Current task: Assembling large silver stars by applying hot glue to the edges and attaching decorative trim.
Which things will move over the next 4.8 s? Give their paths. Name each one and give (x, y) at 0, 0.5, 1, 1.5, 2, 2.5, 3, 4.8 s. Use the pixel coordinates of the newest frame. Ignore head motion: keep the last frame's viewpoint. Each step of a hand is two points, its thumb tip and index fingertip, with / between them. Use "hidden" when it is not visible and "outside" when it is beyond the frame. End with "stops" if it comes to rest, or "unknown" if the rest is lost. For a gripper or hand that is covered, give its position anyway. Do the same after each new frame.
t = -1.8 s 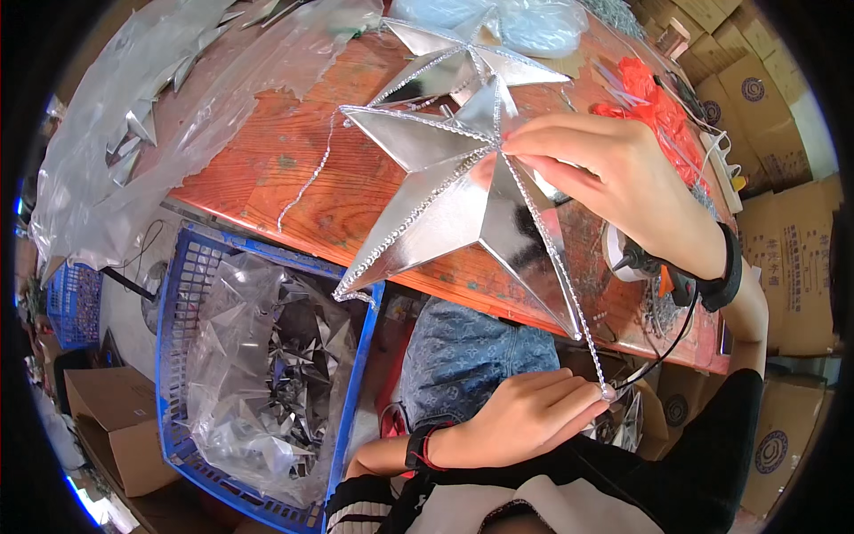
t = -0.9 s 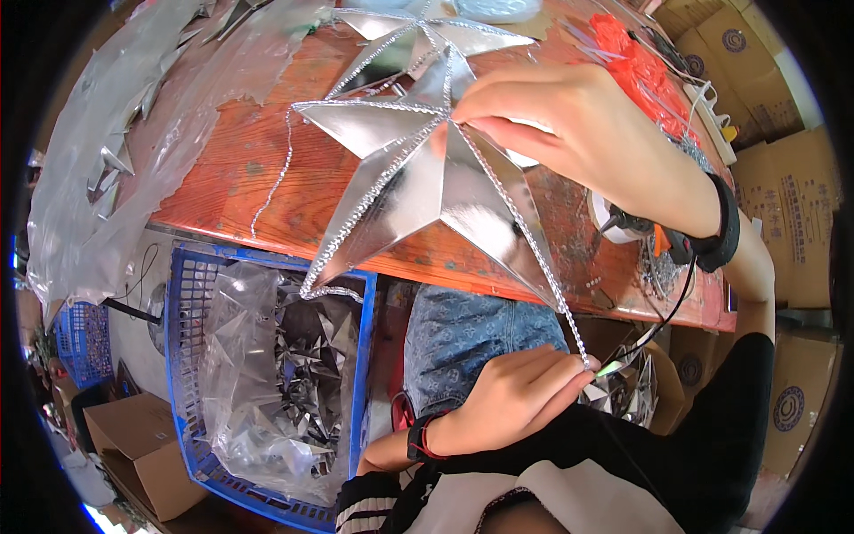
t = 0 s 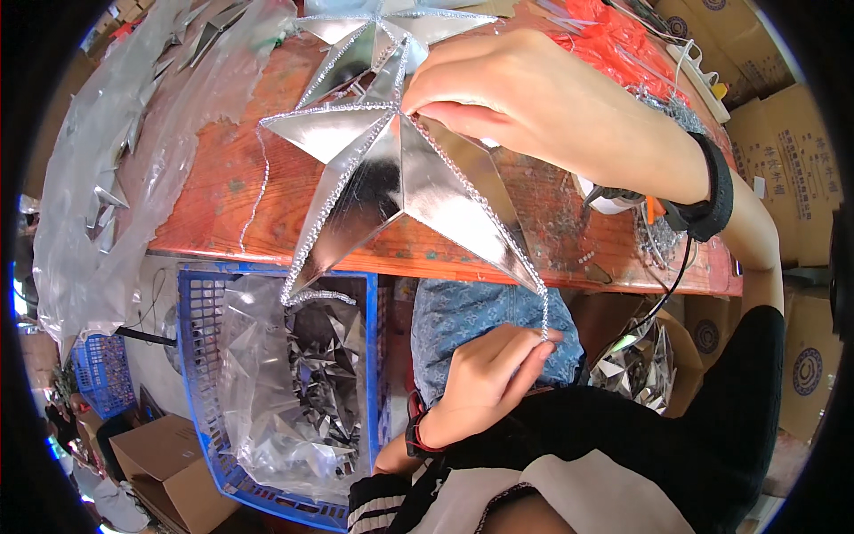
large silver star: (399, 113) (399, 113) (399, 110) (376, 105) (383, 93) stops
silver trim strand: (483, 207) (468, 198) (453, 196) (383, 211) (323, 188) stops
green hot glue gun: (627, 198) (627, 198) (627, 198) (627, 198) (627, 198) (627, 198) (627, 198) (649, 101)
left hand: (538, 345)/(548, 337) (417, 308)/(421, 286) (448, 218)/(438, 183) (360, 234)/(358, 194) (286, 193)/(319, 169) (202, 274)/(225, 236) (609, 375)/(624, 346) (432, 285)/(454, 271)
right hand: (442, 122)/(431, 105) (660, 118)/(665, 107) (699, 258)/(705, 270) (700, 258)/(708, 257) (728, 226)/(722, 234) (703, 223)/(705, 228) (686, 405)/(683, 395) (674, 157)/(667, 130)

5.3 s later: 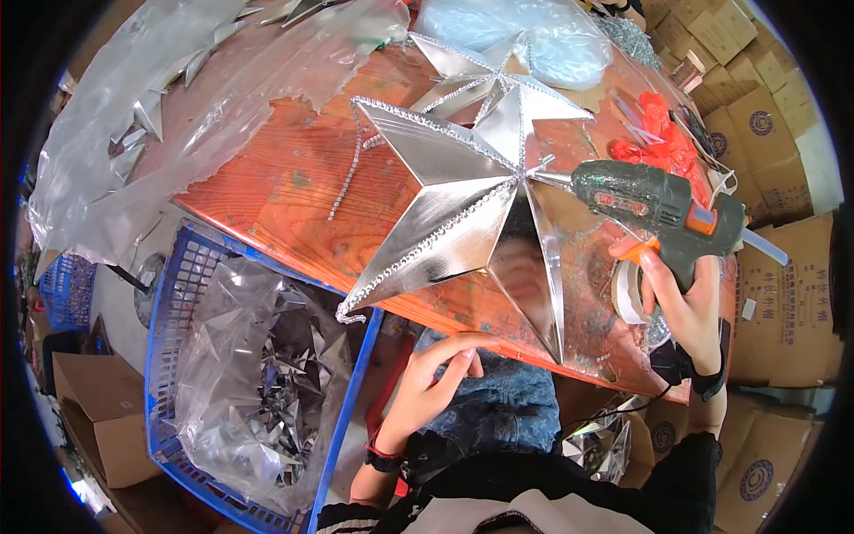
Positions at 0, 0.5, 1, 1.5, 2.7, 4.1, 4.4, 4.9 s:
green hot glue gun: (657, 206) (647, 201) (659, 249) (655, 282) (647, 358) (663, 284) stops
silver trim strand: hidden hidden hidden hidden hidden hidden (692, 268) (750, 271)
left hand: (467, 352)/(489, 344) (470, 353)/(491, 340) (466, 352)/(487, 339) (463, 349)/(485, 338) (455, 344)/(475, 334) (432, 338)/(444, 333) (434, 335)/(452, 331) (437, 333)/(455, 329)
right hand: (641, 256)/(630, 244) (642, 247)/(635, 254) (654, 288)/(648, 283) (648, 327)/(656, 299) (641, 394)/(665, 344) (706, 275)/(707, 267) (698, 270)/(699, 264) (769, 251)/(770, 240)

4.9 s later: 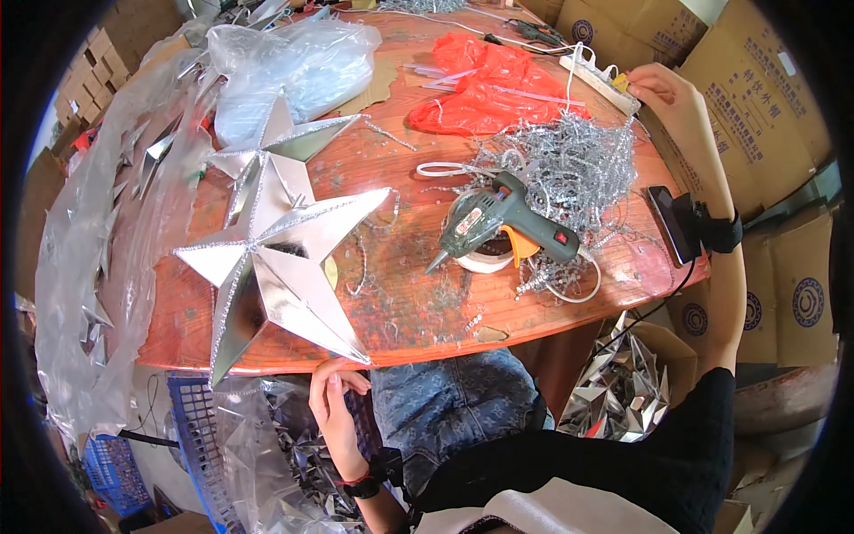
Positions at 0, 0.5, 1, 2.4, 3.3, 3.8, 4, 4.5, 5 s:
silver trim strand: (630, 123) (650, 89) (697, 117) (511, 395) (512, 425) (383, 477) (373, 468) (371, 459) (470, 417)
left hand: (330, 374)/(345, 363) (328, 378)/(341, 365) (331, 378)/(342, 361) (499, 398)/(506, 381) (423, 453)/(450, 430) (202, 512)/(215, 507) (205, 499)/(214, 496) (286, 471)/(305, 465) (465, 429)/(458, 428)
right hand: (636, 87)/(631, 75) (684, 32)/(675, 18) (693, 51)/(679, 38) (540, 414)/(526, 401) (543, 418)/(530, 408) (537, 420)/(523, 415) (536, 411)/(524, 405) (530, 397)/(520, 386) (490, 420)/(474, 406)

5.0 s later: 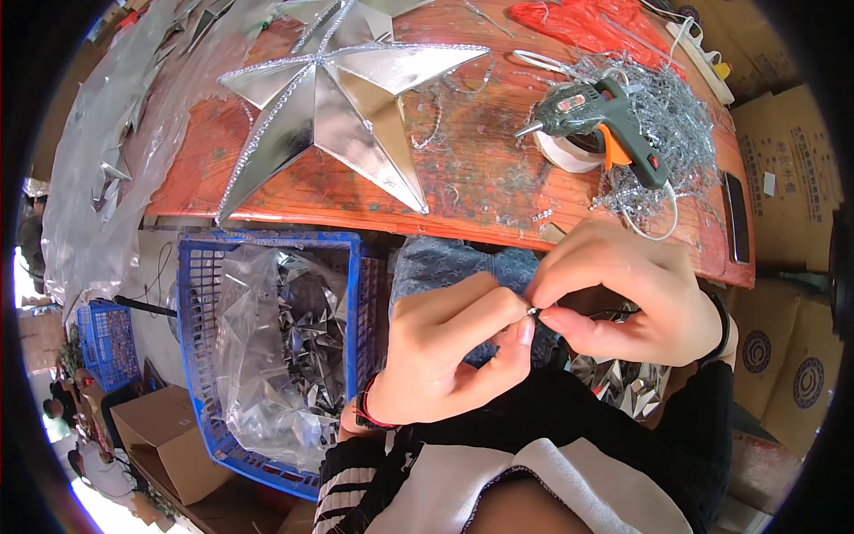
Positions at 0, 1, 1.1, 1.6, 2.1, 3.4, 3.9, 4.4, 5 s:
silver trim strand: (532, 312) (496, 198) (464, 177) (409, 144) stops
left hand: (516, 329)/(512, 324) (495, 327)/(485, 334) (498, 330)/(478, 331) (508, 328)/(501, 312) (510, 327)/(499, 312) (510, 321)/(502, 308) (505, 311)/(504, 306) (491, 296)/(494, 300) (482, 294)/(479, 294)
right hand: (555, 323)/(550, 295) (501, 86)/(475, 68) (443, 57)/(414, 42) (349, 62)/(349, 42) (350, 63)/(348, 43) (363, 66)/(350, 53) (361, 66)/(350, 54) (357, 69)/(356, 57) (355, 70)/(356, 58)

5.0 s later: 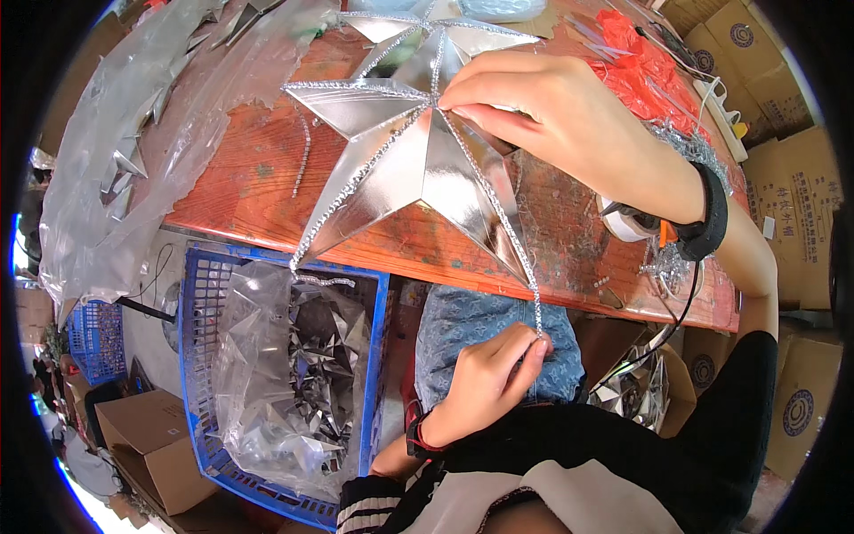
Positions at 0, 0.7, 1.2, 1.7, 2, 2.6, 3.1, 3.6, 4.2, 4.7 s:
large silver star: (432, 103) (428, 103) (437, 111) outside outside outside stops
silver trim strand: (351, 184) (355, 180) (377, 199) hidden hidden hidden hidden hidden hidden hidden
silver trim strand: (496, 207) (484, 195) (500, 195) (644, 44) (484, 28) (479, 36) (479, 36) (479, 36) (479, 36) hidden
large silver star: hidden hidden outside outside outside outside outside (258, 12) outside outside
left hand: (541, 347)/(536, 347) (398, 323)/(400, 321) (377, 313)/(380, 308) (328, 288)/(320, 288) (322, 301)/(316, 303) (252, 302)/(247, 306) (217, 46)/(211, 49) (261, 45)/(243, 53) (212, 24)/(196, 40) (205, 162)/(182, 125)
right hand: (475, 122)/(471, 107) (545, 158)/(517, 105) (574, 125)/(556, 77) (678, 36)/(673, 8) (561, 13)/(565, 7) (561, 2)/outside unknown

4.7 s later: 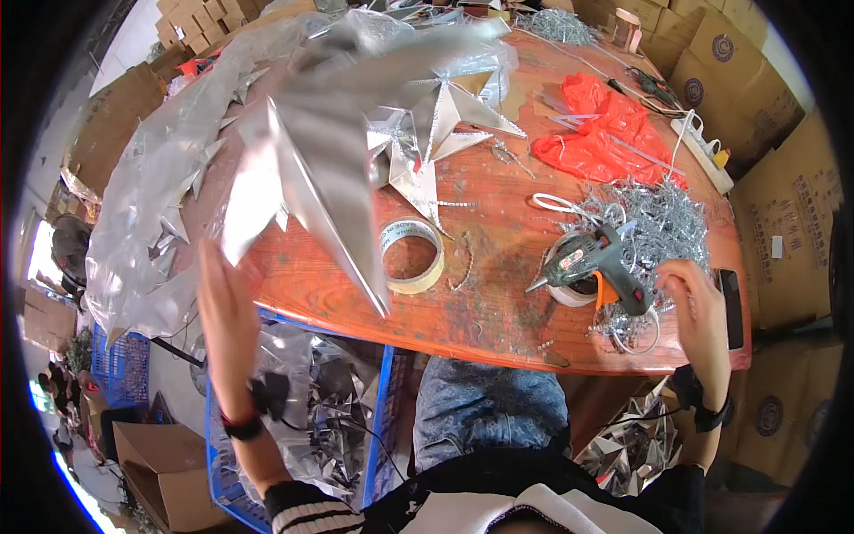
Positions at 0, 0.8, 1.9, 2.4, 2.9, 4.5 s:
green hot glue gun: (591, 260) (586, 263) (576, 256) (519, 242) (524, 237) (598, 359)
large silver star: (287, 120) (403, 245) stops
left hand: (238, 261)/(219, 231) (357, 345)/(337, 338) (307, 275)/(309, 271) stops
right hand: (674, 283)/(668, 276) (613, 294)/(624, 273) (600, 300)/(596, 272) (556, 277)/(548, 256) (554, 292)/(553, 247) (617, 391)/(621, 346)

